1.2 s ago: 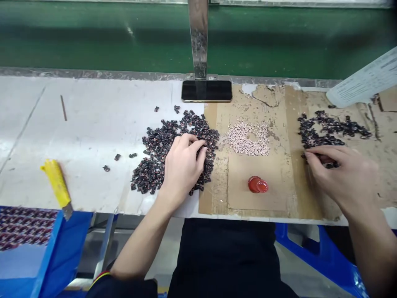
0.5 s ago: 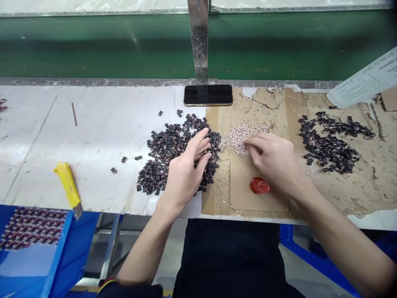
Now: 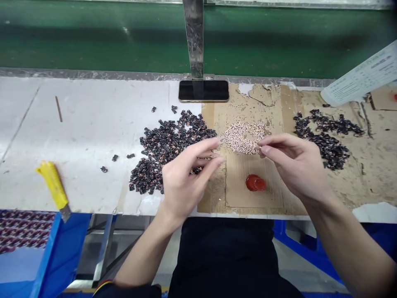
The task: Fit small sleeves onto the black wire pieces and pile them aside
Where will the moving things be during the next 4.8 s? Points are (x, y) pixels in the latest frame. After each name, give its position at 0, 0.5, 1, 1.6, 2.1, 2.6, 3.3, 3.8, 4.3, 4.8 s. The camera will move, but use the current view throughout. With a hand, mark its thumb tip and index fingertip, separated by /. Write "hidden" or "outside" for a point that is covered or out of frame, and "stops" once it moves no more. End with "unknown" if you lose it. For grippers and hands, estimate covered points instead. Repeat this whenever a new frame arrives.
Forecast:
small black wire piece: hidden (262, 175) (259, 172) (260, 174) (253, 176) (257, 182) (228, 170) (267, 192) stops
tiny pale pink sleeve: (259, 147) hidden hidden hidden (255, 177) (258, 181) (270, 188) (279, 192) (273, 194) (269, 193)
left hand: (219, 159)/(222, 141) (260, 177)/(269, 177) (259, 174)/(262, 173) (263, 178)/(267, 175) (252, 178)/(256, 184) (254, 182)/(259, 187) (225, 174)/(230, 169) (272, 194)/(266, 187) (268, 193)/(263, 189) (282, 196)/(260, 194)
right hand: (258, 148)/(257, 146) (260, 178)/(265, 165) (260, 175)/(261, 168) (261, 173)/(263, 170) (253, 179)/(255, 175) (258, 185)/(256, 182) (267, 191)/(264, 189) (277, 193)/(277, 193) (273, 195)/(274, 195) (269, 201)/(275, 198)

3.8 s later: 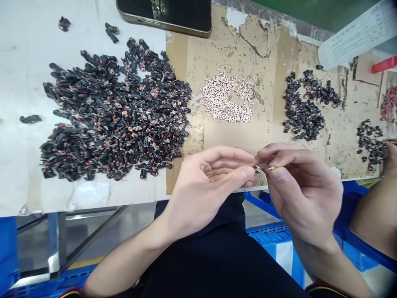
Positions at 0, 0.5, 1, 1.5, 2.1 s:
small black wire piece: (257, 169) (259, 172) (259, 170) (285, 128) hidden
tiny pale pink sleeve: (271, 168) (264, 171) (260, 171) hidden hidden
left hand: (265, 172)/(257, 163) (259, 171)/(253, 166) (288, 178)/(250, 173) (166, 113)/(161, 92) (158, 116)/(163, 109)
right hand: (266, 168)/(271, 169) (262, 171)/(265, 173) (255, 178)/(270, 178) (285, 132)/(288, 126) (232, 107)/(224, 111)

